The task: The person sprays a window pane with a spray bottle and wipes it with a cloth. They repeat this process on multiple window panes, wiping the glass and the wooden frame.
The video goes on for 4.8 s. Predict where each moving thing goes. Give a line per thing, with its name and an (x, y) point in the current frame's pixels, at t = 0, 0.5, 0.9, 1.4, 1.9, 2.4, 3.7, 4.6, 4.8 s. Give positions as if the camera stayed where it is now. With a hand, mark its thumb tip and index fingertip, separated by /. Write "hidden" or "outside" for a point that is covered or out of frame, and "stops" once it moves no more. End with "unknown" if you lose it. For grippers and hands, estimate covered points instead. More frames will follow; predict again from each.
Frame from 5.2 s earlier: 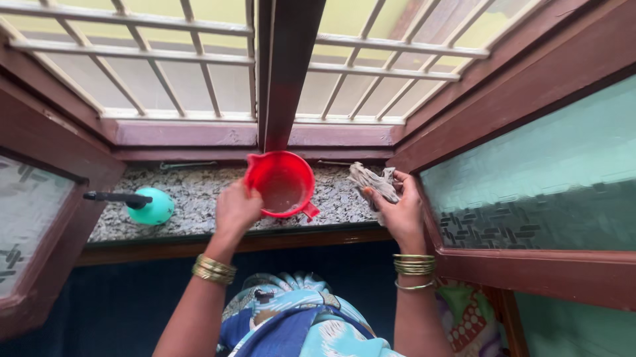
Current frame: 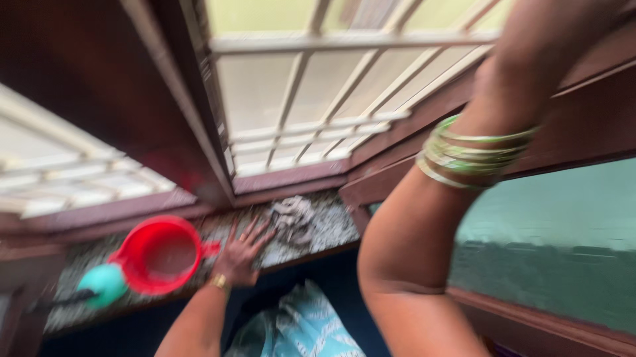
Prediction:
green spray bottle with black nozzle: (99, 287) (99, 287) (99, 287) (110, 354) outside outside outside hidden hidden
left hand: (258, 272)/(277, 228) (255, 284)/(240, 256) (83, 292)/(7, 315) outside outside outside unknown

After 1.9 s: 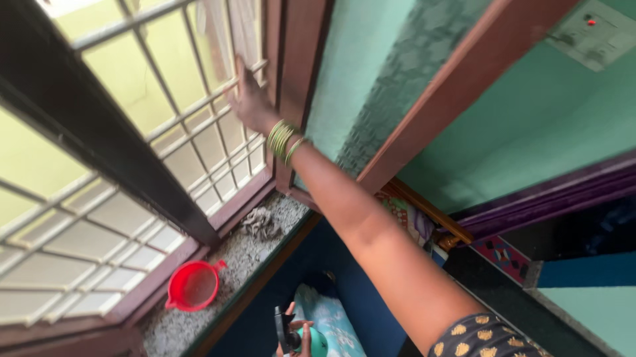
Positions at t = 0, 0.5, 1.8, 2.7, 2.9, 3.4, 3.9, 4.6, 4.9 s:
green spray bottle with black nozzle: (303, 340) (281, 312) (329, 123) outside outside outside (489, 16) (474, 99) (448, 142)
left hand: (306, 321)/(288, 304) (299, 297)/(289, 287) (383, 72)/(371, 70) outside outside outside outside (621, 46)/(561, 66) (579, 97)/(543, 96)
right hand: (225, 90)/(239, 52) (357, 339)/(360, 326) (424, 240)/(424, 227) (461, 143)/(472, 132) (465, 142)/(475, 131) (465, 144)/(476, 135) (465, 143)/(480, 136) (470, 144)/(478, 131) (472, 146)/(474, 133)

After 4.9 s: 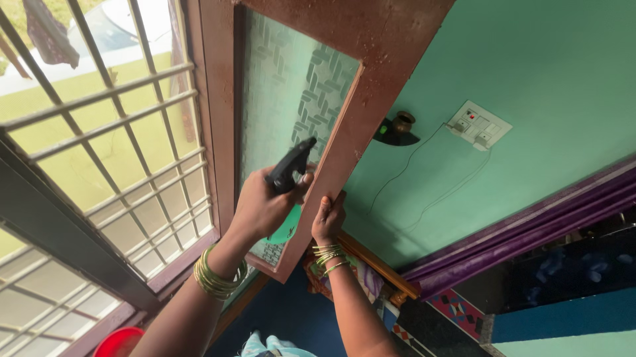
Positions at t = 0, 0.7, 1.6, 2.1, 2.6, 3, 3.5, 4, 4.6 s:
green spray bottle with black nozzle: (284, 203) (273, 235) (225, 221) (223, 223) (251, 251) (273, 253) (283, 268) (282, 256) (229, 243)
left hand: (314, 177)/(310, 173) (292, 209)/(286, 205) (233, 190)/(231, 202) (230, 194)/(227, 203) (261, 224)/(258, 225) (286, 229)/(280, 230) (298, 247)/(294, 245) (292, 231)/(287, 227) (232, 212)/(231, 227)
right hand: (325, 199)/(333, 186) (328, 195)/(347, 183) stops

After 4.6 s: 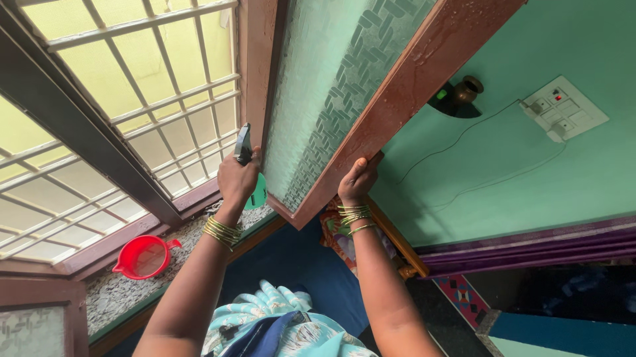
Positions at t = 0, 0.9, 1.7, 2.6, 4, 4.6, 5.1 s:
green spray bottle with black nozzle: (250, 178) (196, 308) (102, 298) hidden hidden hidden hidden
grey-beige cleaning cloth: (214, 210) (214, 210) (210, 206) (237, 282) (330, 138) outside outside
left hand: (259, 148)/(254, 163) (188, 286)/(185, 293) (107, 279)/(88, 283) (228, 275)/(242, 269) (342, 166)/(344, 138) (534, 16)/outside outside
right hand: (362, 159)/(382, 142) (361, 176)/(381, 161) (205, 230)/(206, 215) (232, 280)/(236, 278) (377, 140)/(364, 122) (361, 151)/(368, 139) (376, 151)/(377, 137)

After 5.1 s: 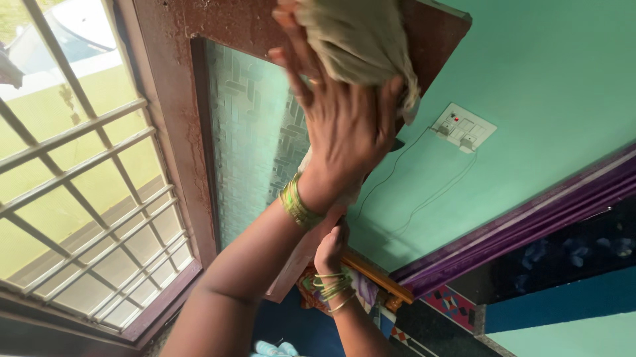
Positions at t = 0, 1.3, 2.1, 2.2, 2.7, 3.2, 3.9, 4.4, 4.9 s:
grey-beige cleaning cloth: (356, 45) (263, 41) (190, 149) (193, 179) (206, 285) (240, 315) (213, 194) (221, 258) (229, 147)
left hand: (394, 89)/(378, 48) (283, 51)/(275, 33) (209, 150)/(167, 135) (214, 181)/(177, 165) (219, 273)/(218, 275) (210, 289)/(217, 317) (166, 339)/(181, 337) outside outside/(128, 353)
right hand: (340, 218)/(336, 203) (340, 224)/(334, 212) (345, 226)/(340, 213) (345, 226)/(339, 215) (340, 257)/(349, 249) (250, 299)/(248, 305) (203, 216)/(195, 192) (231, 268)/(219, 258) (238, 161)/(236, 135)

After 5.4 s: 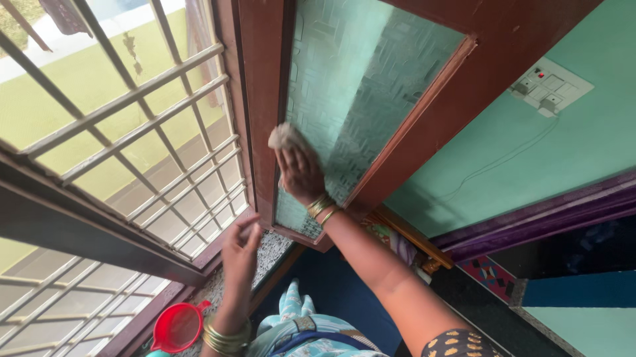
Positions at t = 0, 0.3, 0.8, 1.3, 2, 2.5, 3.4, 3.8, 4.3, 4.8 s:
grey-beige cleaning cloth: (288, 141) (293, 193) (305, 23) (408, 65) (308, 206) (312, 243) (312, 245) (313, 259) (302, 268) (299, 255)
left hand: (259, 226)/(257, 215) (276, 241)/(274, 230) (251, 235)/(249, 226) (260, 230)/(262, 223) (278, 245)/(280, 238) (312, 254)/(305, 247) (269, 233)/(261, 229) (268, 228)/(279, 231) (268, 239)/(300, 244) (296, 265)/(298, 249)
right hand: (281, 162)/(278, 144) (298, 210)/(288, 192) (272, 40)/(288, 1) (379, 102)/(400, 65) (313, 224)/(305, 208) (334, 235)/(325, 227) (347, 245)/(357, 240) (348, 249)/(349, 251) (347, 242)/(353, 219) (321, 259)/(321, 259)

